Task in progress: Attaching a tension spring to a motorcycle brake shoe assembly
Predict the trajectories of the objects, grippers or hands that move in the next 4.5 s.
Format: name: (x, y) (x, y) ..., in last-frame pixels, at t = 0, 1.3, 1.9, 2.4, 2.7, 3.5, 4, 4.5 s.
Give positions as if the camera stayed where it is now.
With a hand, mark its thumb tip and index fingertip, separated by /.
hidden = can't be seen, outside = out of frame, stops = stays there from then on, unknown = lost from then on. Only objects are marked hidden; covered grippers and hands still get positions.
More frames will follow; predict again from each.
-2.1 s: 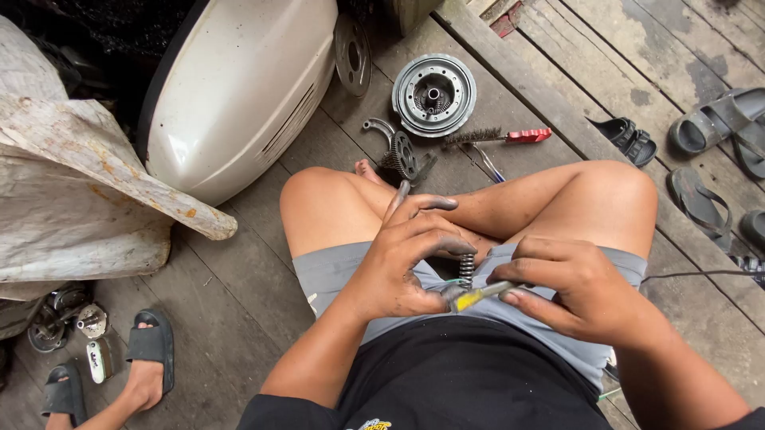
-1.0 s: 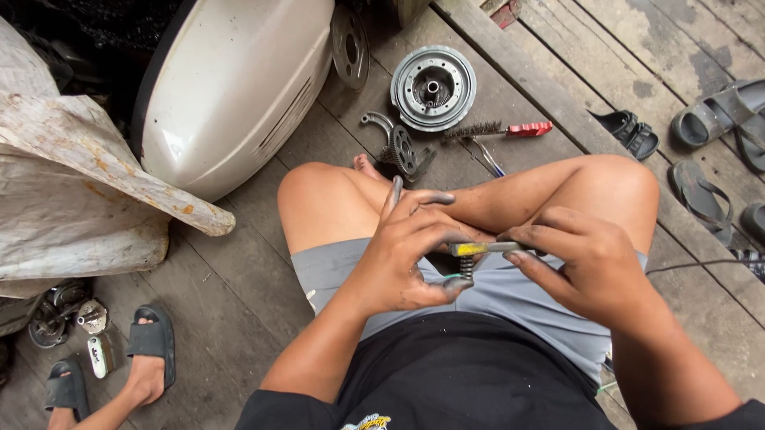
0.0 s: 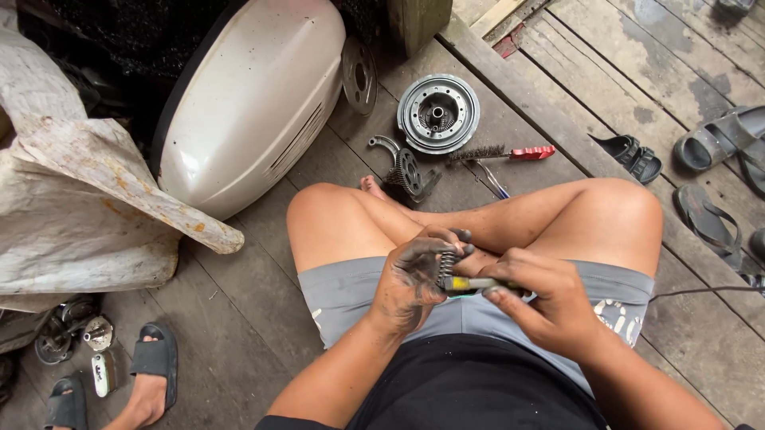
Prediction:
small metal coil spring: (446, 266) (452, 261) (444, 262) (452, 257) (461, 276) (474, 315) (467, 321) (465, 319)
small yellow and grey brush: (471, 284) (472, 272) (463, 257) (466, 273) (485, 297) (491, 342) (488, 346) (498, 302)
left hand: (448, 295)/(451, 249) (455, 286)/(452, 248) (442, 267)/(441, 246) (454, 277)/(451, 248) (469, 292)/(470, 257) (467, 347)/(476, 295) (460, 354)/(470, 300) (465, 350)/(469, 294)
right hand: (485, 290)/(476, 278) (483, 281)/(477, 267) (485, 268)/(487, 261) (481, 278)/(495, 277) (493, 305)/(490, 294) (512, 345)/(502, 317) (508, 348)/(494, 318) (513, 303)/(500, 287)

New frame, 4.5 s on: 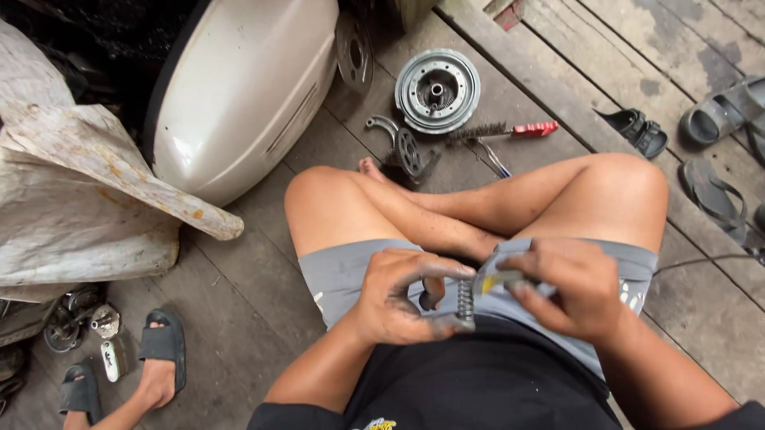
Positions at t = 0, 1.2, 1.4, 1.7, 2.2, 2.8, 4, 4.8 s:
small yellow and grey brush: (498, 281) (486, 321) (492, 289) (487, 324) (484, 272) (486, 312) (486, 309) (494, 279)
left hand: (465, 330)/(469, 274) (453, 331)/(466, 274) (463, 328)/(463, 271) (458, 330)/(468, 275) (462, 320)/(452, 270) (454, 322)/(460, 267) (455, 329)/(461, 272) (470, 329)/(464, 273)
right hand: (514, 282)/(501, 266) (507, 323)/(491, 294) (511, 291)/(498, 271) (505, 325)/(490, 298) (505, 284)/(493, 261) (503, 312)/(489, 287) (503, 313)/(492, 288) (505, 277)/(500, 261)

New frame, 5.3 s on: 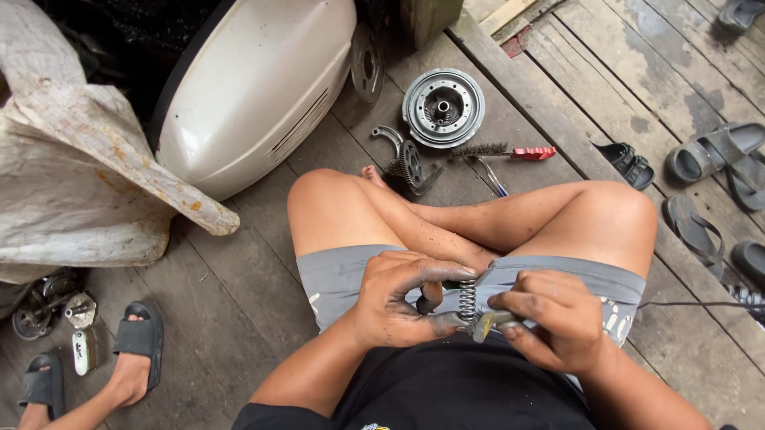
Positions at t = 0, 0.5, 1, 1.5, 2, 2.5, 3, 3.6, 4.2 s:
small metal coil spring: (467, 300) (468, 299) (471, 293) (471, 294) (473, 301) (478, 295) (482, 298) (486, 294) (486, 290)
small yellow and grey brush: (493, 321) (495, 281) (495, 317) (494, 307) (498, 296) (490, 317) (503, 308) (499, 318) (505, 320)
left hand: (472, 322)/(468, 276) (475, 316)/(473, 271) (468, 322)/(473, 268) (477, 317)/(472, 274) (482, 320)/(476, 277) (482, 308)/(482, 275) (486, 311)/(485, 274) (483, 307)/(486, 268) (487, 304)/(487, 268)
right hand: (505, 327)/(489, 305) (503, 294)/(492, 268) (505, 323)/(491, 301) (507, 313)/(489, 289) (513, 297)/(494, 277) (508, 315)/(490, 295) (518, 305)/(495, 291) (514, 316)/(496, 294) (515, 315)/(493, 302)

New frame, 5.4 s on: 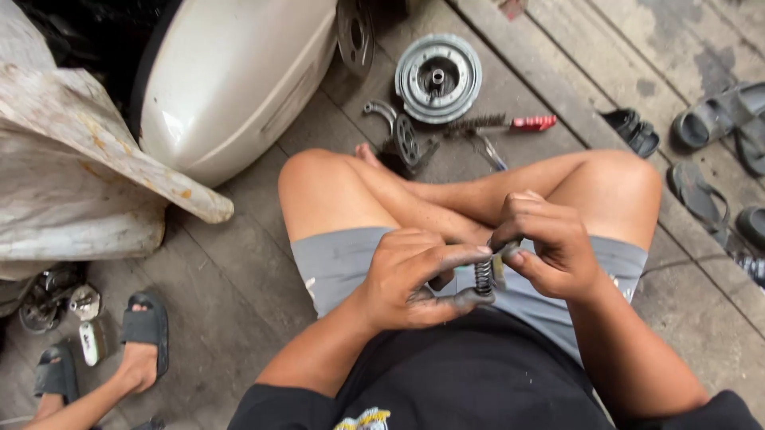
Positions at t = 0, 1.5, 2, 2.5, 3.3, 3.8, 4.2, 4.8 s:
small metal coil spring: (483, 276) (484, 279) (482, 280) (486, 281) (480, 287) stops
small yellow and grey brush: (501, 263) (503, 278) (500, 284) (501, 296) (491, 294) (488, 311) (501, 269) (499, 310)
left hand: (483, 292)/(486, 251) (482, 294)/(488, 254) (478, 296)/(485, 253) (484, 298)/(489, 258) (485, 301)/(487, 263) (484, 300)/(490, 265) (488, 313)/(486, 268) (486, 305)/(487, 270)
right hand: (509, 258)/(495, 255) (515, 274)/(494, 267) (511, 281)/(492, 271) (516, 289)/(500, 280) (511, 281)/(497, 272) (505, 299)/(497, 285) (518, 260)/(511, 256) (515, 303)/(498, 290)

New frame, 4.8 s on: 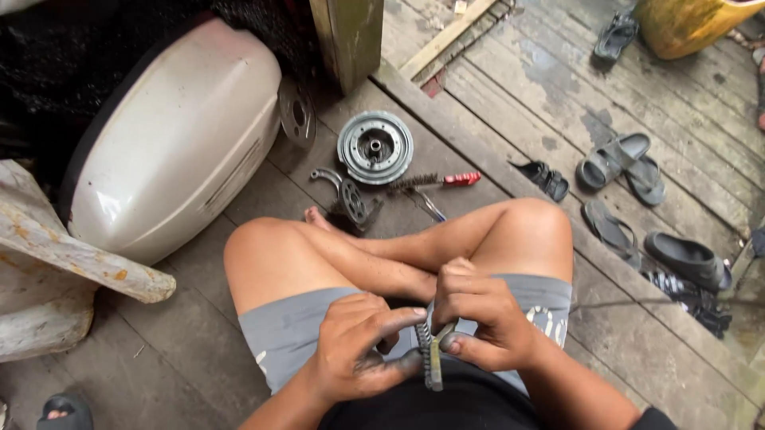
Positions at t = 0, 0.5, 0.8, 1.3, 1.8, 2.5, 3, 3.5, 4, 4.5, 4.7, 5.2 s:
small metal coil spring: (423, 334) (421, 338) (421, 337) (414, 336) (423, 339) (421, 334) (422, 330) (420, 333) (420, 333) (418, 329) (406, 274) (400, 262)
small yellow and grey brush: (436, 352) (435, 309) (438, 321) (432, 320) (437, 324) (435, 337) (432, 345) (433, 352) (435, 346) (434, 329) (423, 270) (408, 265)
left hand: (427, 350)/(423, 316) (427, 354)/(421, 315) (424, 356)/(422, 317) (424, 354)/(414, 316) (433, 359)/(424, 318) (426, 352)/(424, 314) (424, 344)/(424, 310) (419, 352)/(421, 312) (423, 350)/(421, 312) (421, 353)/(419, 307) (410, 289)/(403, 260) (405, 277)/(400, 252)
right hand: (446, 344)/(437, 334) (443, 309)/(440, 313) (444, 313)/(439, 316) (440, 310)/(436, 312) (447, 313)/(444, 314) (442, 322)/(431, 320) (443, 333)/(431, 320) (445, 340)/(433, 327) (447, 335)/(433, 324) (441, 322)/(433, 320) (425, 260)/(433, 277) (414, 261)/(426, 272)

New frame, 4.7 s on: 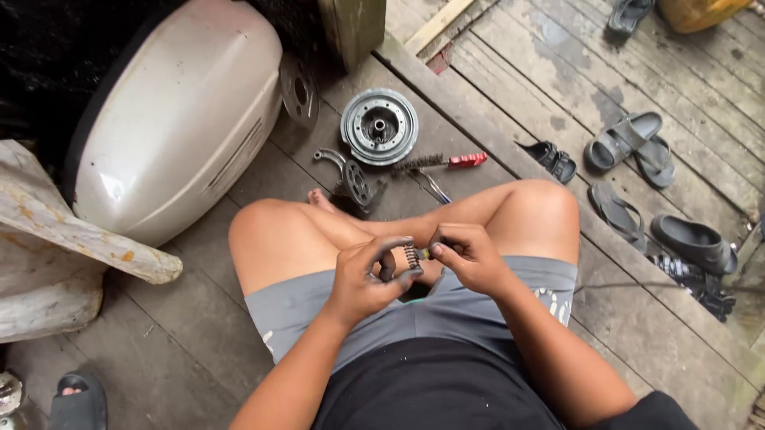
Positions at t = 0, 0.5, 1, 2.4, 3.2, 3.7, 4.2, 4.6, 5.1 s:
small metal coil spring: (411, 257) (404, 246) (402, 241) (405, 243) stops
small yellow and grey brush: (428, 253) (413, 248) (411, 244) (416, 241) (414, 240) (414, 234) (414, 233) (414, 243) (415, 235)
left hand: (414, 272)/(408, 243) (410, 260)/(404, 236) stops
right hand: (431, 244)/(438, 260) (418, 245)/(430, 256) (417, 239)/(429, 250) (419, 237)/(426, 250) (422, 237)/(431, 247) (420, 231)/(425, 243) (420, 230)/(427, 242) (418, 240)/(429, 255) (418, 233)/(425, 248)

